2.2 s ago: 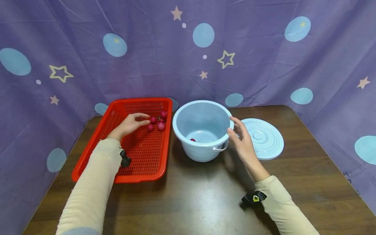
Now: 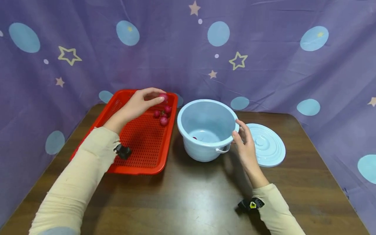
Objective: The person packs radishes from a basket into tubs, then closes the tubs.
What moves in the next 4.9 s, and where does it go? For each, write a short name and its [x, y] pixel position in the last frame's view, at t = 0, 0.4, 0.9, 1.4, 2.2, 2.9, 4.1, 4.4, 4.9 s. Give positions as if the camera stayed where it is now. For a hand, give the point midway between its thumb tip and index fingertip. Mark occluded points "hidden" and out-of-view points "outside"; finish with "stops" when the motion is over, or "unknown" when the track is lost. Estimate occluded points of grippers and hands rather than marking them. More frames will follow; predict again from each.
red radish: [163, 99] [176, 95] [190, 108] [194, 116] [213, 134] stops
left hand: [160, 97] [173, 94] [188, 108] [192, 117] [180, 102] [162, 105] stops

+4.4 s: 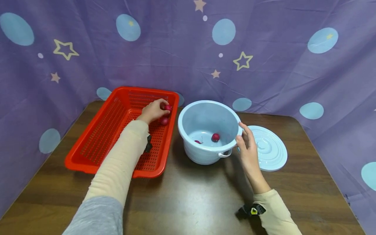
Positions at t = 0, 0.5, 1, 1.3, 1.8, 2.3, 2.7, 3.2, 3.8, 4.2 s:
red radish: [168, 108] [167, 106] [170, 94] [173, 92] [184, 100] [189, 108] [190, 116] [195, 138] stops
left hand: [165, 108] [164, 107] [166, 94] [170, 93] [181, 100] [185, 109] [185, 111] [177, 108] [166, 112] [162, 115]

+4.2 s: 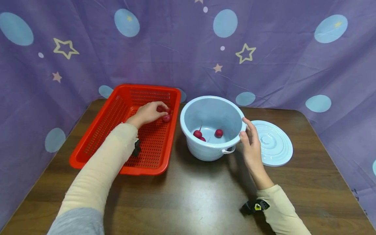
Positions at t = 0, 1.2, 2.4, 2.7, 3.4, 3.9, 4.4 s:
red radish: [166, 117] [166, 117] [173, 103] [181, 105] [194, 120] hidden hidden
left hand: [163, 112] [163, 115] [170, 103] [177, 106] [192, 121] [191, 121] [176, 108]

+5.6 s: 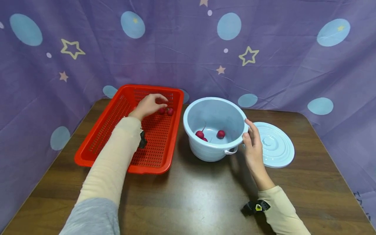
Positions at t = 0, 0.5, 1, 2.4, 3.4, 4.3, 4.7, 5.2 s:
red radish: [162, 110] [160, 109] [159, 110] [159, 99] [188, 108] [202, 120] [210, 130] [221, 143]
left hand: [162, 104] [159, 110] [158, 111] [157, 101] [185, 110] [199, 123] [198, 116] [183, 105]

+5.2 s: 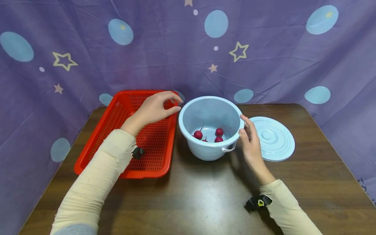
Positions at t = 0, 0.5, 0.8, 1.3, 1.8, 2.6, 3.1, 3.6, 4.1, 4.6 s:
red radish: [166, 114] [166, 114] [166, 114] [166, 114] [167, 113] [168, 115] [168, 112] [166, 106] [167, 105] [174, 102]
left hand: [177, 106] [165, 100] [161, 101] [161, 104] [163, 111] [165, 116] [165, 113] [164, 107] [165, 106] [173, 104]

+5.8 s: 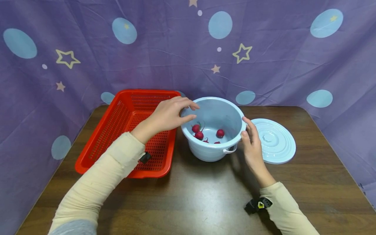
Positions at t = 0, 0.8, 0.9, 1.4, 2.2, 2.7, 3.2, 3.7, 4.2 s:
left hand: [193, 114] [199, 117] [200, 117] [219, 137] [253, 167] [259, 161] [257, 146] [250, 144] [247, 141]
right hand: [239, 124] [239, 124] [238, 124] [240, 122] [271, 124] [289, 127] [293, 132] [291, 137] [285, 137]

